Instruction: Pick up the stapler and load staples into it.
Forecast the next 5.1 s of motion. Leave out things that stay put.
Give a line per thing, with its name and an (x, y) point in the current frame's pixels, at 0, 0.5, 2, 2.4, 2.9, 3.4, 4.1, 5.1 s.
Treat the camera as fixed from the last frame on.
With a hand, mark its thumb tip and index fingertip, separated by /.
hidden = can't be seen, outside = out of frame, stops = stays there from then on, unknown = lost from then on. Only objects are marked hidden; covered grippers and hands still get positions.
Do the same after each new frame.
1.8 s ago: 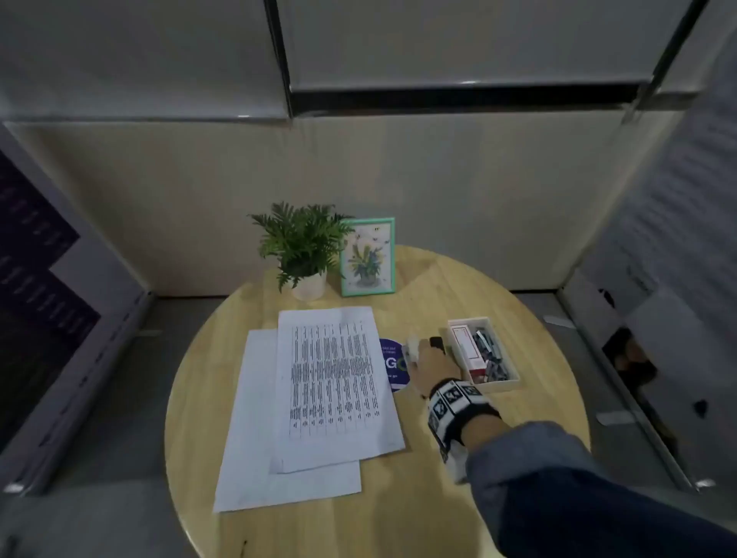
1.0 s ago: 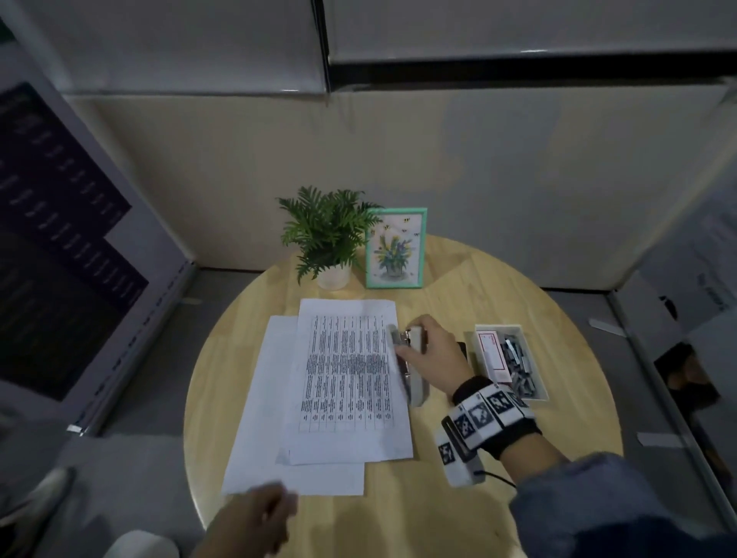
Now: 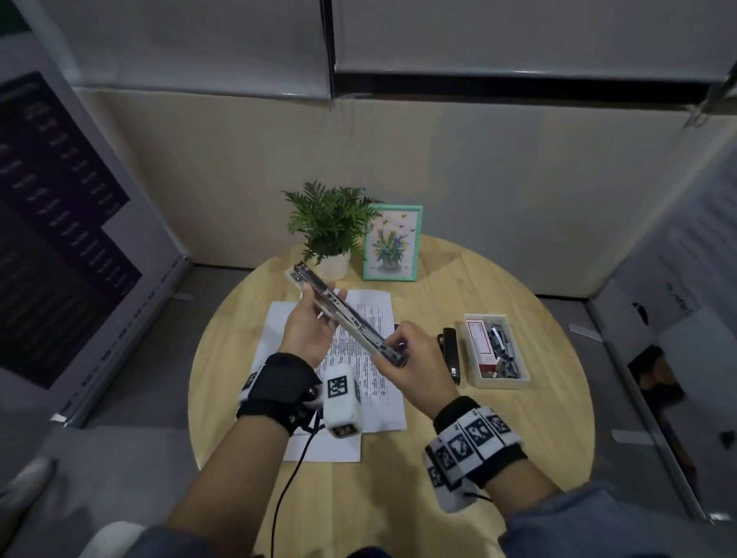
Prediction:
light grey stapler: (347, 314) (363, 314) (405, 359) (405, 362) (401, 363) (399, 363) (399, 367) (401, 362)
strip of staples: hidden hidden (415, 285) (413, 294) (409, 296) (407, 300) (419, 288) (407, 295)
left hand: (305, 284)/(329, 283) (356, 274)/(369, 284) (415, 327)/(418, 333) (406, 315)/(420, 334) (404, 316)/(414, 331) (402, 317)/(411, 333) (401, 323)/(412, 337) (399, 317)/(410, 331)
right hand: (373, 355)/(390, 352) (464, 343)/(463, 345) (416, 289)/(414, 277) (413, 292)/(413, 279) (411, 293)/(408, 284) (408, 306)/(403, 289) (417, 288)/(410, 282) (404, 300)/(406, 293)

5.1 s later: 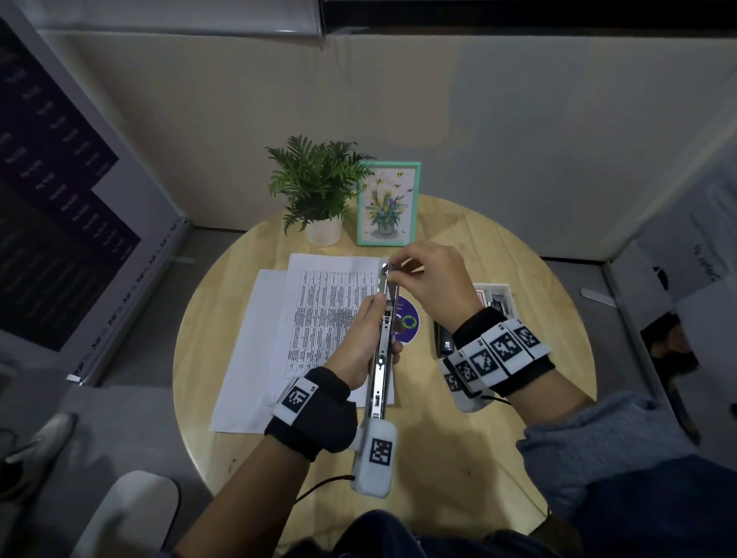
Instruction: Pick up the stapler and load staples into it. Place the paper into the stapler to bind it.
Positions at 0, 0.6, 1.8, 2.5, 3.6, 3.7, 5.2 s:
light grey stapler: (383, 342) (386, 342) (412, 320) (406, 331) (408, 310) (401, 313) (379, 300)
printed paper sheets: (330, 324) (330, 324) (330, 324) (336, 327) (340, 337) (349, 337) (315, 375)
left hand: (383, 292)/(394, 308) (379, 302)/(392, 308) (405, 319)/(420, 307) (275, 324)/(273, 320) (285, 273)/(250, 231) (314, 258)/(290, 201) (379, 262)/(353, 274)
right hand: (388, 275)/(390, 266) (409, 266)/(405, 267) (436, 261)/(404, 290) (383, 308)/(394, 323) (383, 294)/(392, 284) (373, 302)/(382, 290) (371, 243)/(368, 271)

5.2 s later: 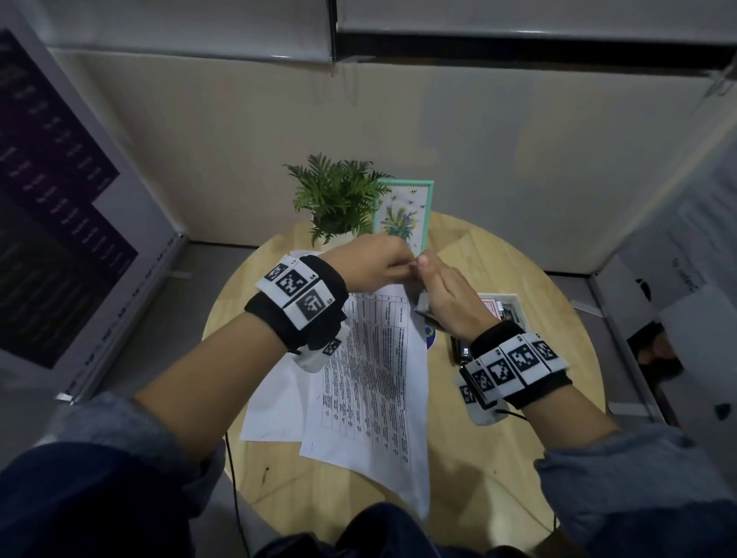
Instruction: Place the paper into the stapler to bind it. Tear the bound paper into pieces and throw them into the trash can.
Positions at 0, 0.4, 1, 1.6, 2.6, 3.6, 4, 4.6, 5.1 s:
light grey stapler: (423, 305) (423, 305) (448, 326) hidden hidden hidden hidden hidden (412, 308)
printed paper sheets: (371, 374) (371, 375) (353, 361) (340, 328) (364, 356) (400, 320) (407, 318) (359, 304) (23, 320)
left hand: (420, 270)/(395, 282) (416, 272)/(397, 282) (378, 284)/(361, 284) (355, 272)/(339, 276) (388, 263)/(380, 259) (406, 254)/(402, 264) (409, 265)/(413, 254) (344, 260)/(343, 253) (61, 350)/(38, 321)
right hand: (418, 252)/(408, 278) (419, 258)/(409, 283) (449, 257)/(433, 284) (427, 284)/(433, 310) (372, 290)/(368, 280) (418, 242)/(419, 213) (423, 239)/(422, 211) (372, 253)/(369, 232) (108, 330)/(94, 309)

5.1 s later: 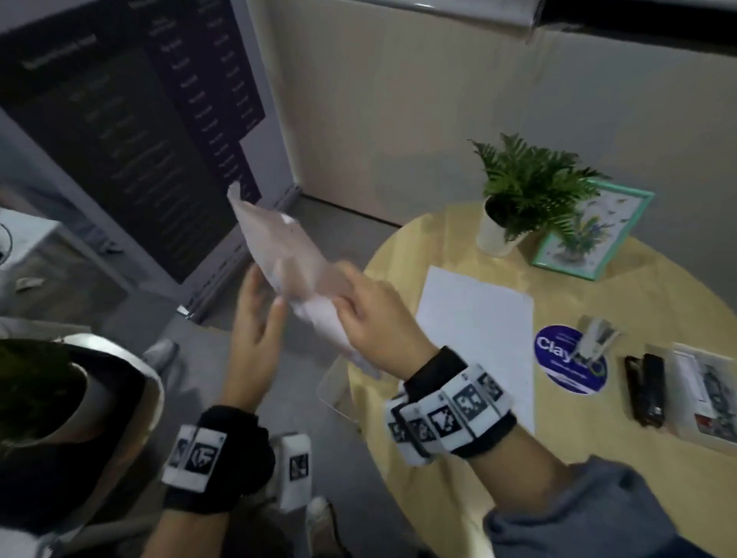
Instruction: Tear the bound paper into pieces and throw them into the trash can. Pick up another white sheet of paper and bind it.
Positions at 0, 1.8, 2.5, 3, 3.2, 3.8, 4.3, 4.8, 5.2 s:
light grey stapler: (595, 339) (595, 339) (607, 329) (611, 364) (608, 373) stops
black stapler: (646, 389) (646, 389) (646, 389) (646, 389) (646, 389) (661, 367) (731, 334) (726, 338) (689, 330)
blank white paper: (480, 339) (480, 339) (513, 363) (506, 363) (516, 355) (506, 375) (547, 421) stops

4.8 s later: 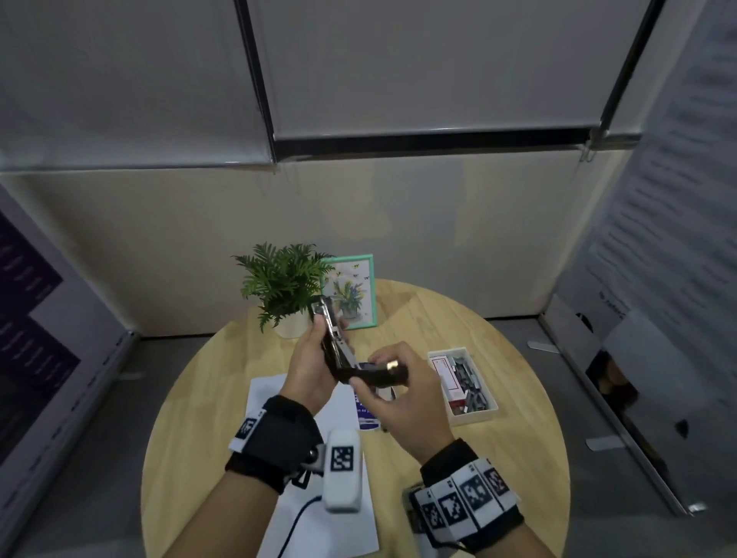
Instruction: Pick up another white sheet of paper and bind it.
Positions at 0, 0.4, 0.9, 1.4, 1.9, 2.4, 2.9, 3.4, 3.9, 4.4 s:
black stapler: (348, 357) (341, 358) (361, 349) (365, 364) (371, 373) (363, 389) (371, 393) (376, 391) stops
strip of staples: hidden hidden hidden hidden (468, 359) (383, 327) (389, 337) (394, 327) stops
left hand: (319, 312)/(343, 310) (312, 297)/(345, 306) (340, 296)/(372, 310) (353, 311)/(374, 329) (367, 321)/(382, 341) (363, 334)/(378, 357) (375, 335)/(391, 360) (381, 335)/(393, 361) (384, 332)/(399, 360) (392, 345)/(393, 351)
right hand: (356, 377)/(375, 368) (347, 420)/(362, 398) (463, 379)/(464, 380) (474, 380)/(471, 372) (472, 361)/(467, 362) (386, 331)/(383, 322) (390, 340)/(396, 337) (389, 329)/(392, 326) (388, 334)/(389, 333) (393, 328)/(389, 327)

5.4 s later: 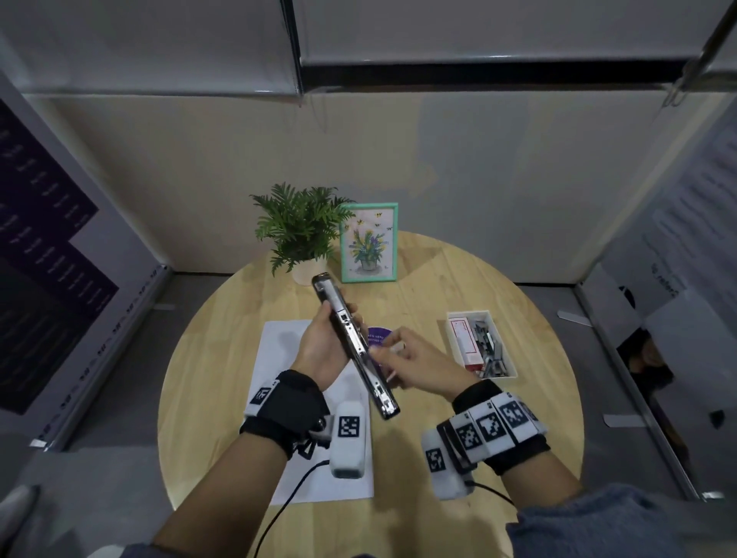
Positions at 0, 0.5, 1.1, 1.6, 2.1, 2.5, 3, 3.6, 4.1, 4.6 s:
black stapler: (356, 345) (360, 340) (412, 373) (379, 417) (371, 424) (395, 396) (425, 369) stops
blank white paper: (319, 408) (319, 408) (319, 408) (314, 400) (290, 407) (294, 382) (292, 369) (308, 371) (312, 367) (314, 365)
left hand: (332, 298)/(354, 297) (346, 328)/(364, 320) (327, 363)/(338, 356) (269, 383)/(246, 379) (261, 379)/(255, 369) (264, 358)/(255, 327) (269, 309)/(274, 303) (290, 303)/(297, 302) (297, 298)/(306, 295) (299, 302)/(308, 298)
right hand: (369, 350)/(382, 348) (362, 320)/(367, 325) (428, 320)/(409, 340) (373, 351)/(375, 382) (368, 362)/(357, 398) (378, 350)/(378, 367) (440, 307)/(416, 339) (432, 321)/(430, 312) (436, 322)/(431, 308) (439, 324)/(431, 329)

